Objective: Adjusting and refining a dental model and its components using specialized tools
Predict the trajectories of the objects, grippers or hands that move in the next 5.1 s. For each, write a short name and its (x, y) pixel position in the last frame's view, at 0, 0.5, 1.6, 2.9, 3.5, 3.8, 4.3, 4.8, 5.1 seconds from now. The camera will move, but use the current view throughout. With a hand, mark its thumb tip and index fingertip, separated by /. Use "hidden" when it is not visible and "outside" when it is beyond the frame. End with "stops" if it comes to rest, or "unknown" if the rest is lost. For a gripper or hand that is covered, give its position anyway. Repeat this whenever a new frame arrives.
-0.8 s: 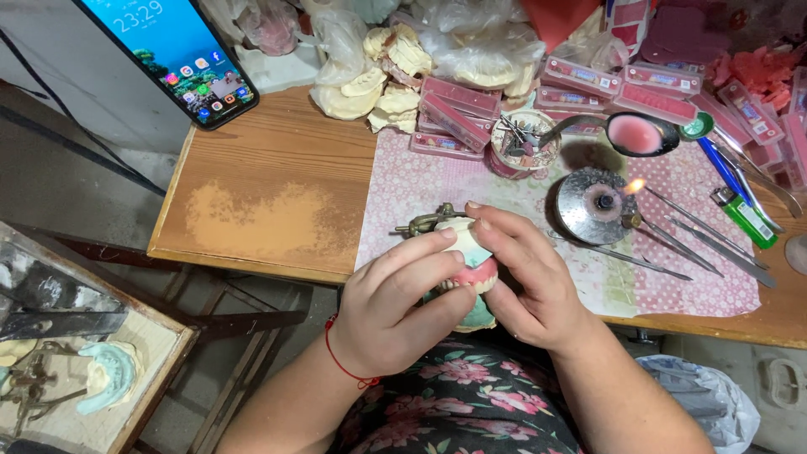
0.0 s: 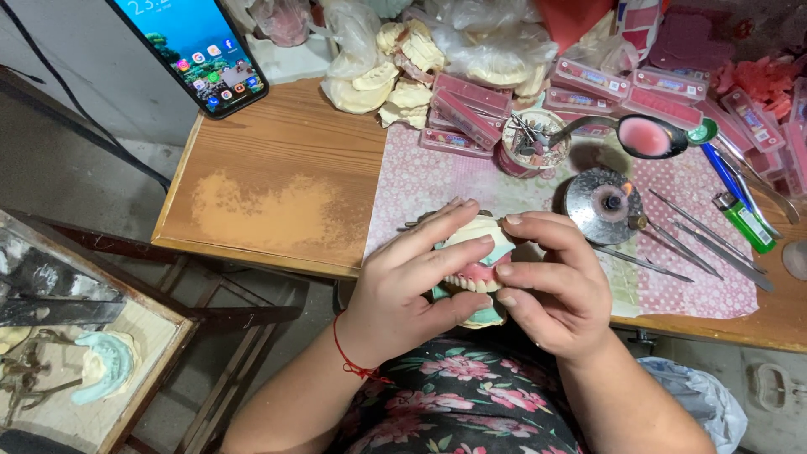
dental model with pink wax denture on articulator: (472, 271) (469, 272) (471, 270) (481, 271) (481, 276) (480, 280) (481, 282) (483, 280) (490, 273)
left hand: (486, 293)/(486, 243) (488, 289)/(488, 242) (467, 274)/(485, 245) (454, 267)/(485, 244) (489, 321)/(497, 254) (490, 317)/(490, 261) (478, 353)/(494, 251) (491, 309)/(495, 246) (498, 307)/(494, 240)
right hand: (507, 294)/(504, 271) (502, 294)/(499, 271) (489, 286)/(501, 270) (511, 314)/(528, 263) (488, 334)/(509, 248) (489, 337)/(507, 256) (492, 336)/(507, 254) (492, 333)/(508, 255) (520, 330)/(546, 265)

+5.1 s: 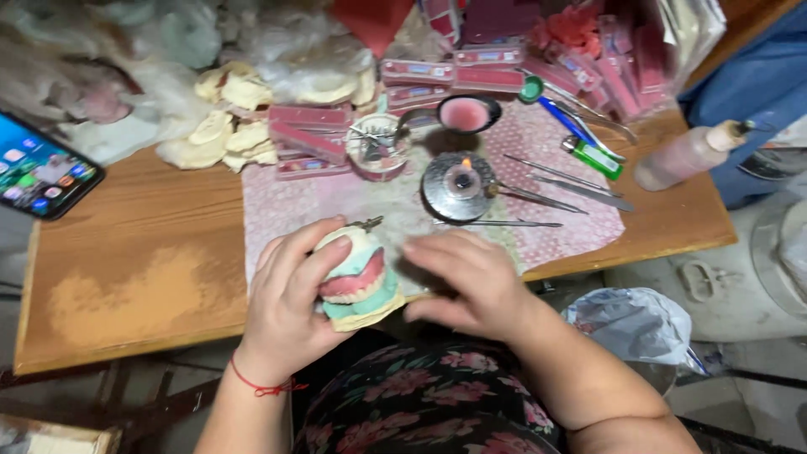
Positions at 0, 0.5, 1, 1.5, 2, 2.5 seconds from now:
dental model with pink wax denture on articulator: (356, 277) (352, 271) (346, 277) (343, 256) (330, 261) (335, 257)
long thin metal wax carver: (498, 223) (502, 232) (528, 268) (468, 275) (453, 300) (455, 295)
left hand: (379, 306)/(344, 246) (376, 298)/(338, 239) (374, 299)/(338, 247) (344, 284)/(329, 227) (373, 293)/(326, 223) (362, 284)/(327, 223)
right hand: (406, 320)/(407, 252) (528, 238)/(522, 222) (477, 281)/(477, 271) (413, 280)/(425, 267) (401, 290)/(417, 283) (395, 288)/(407, 280)

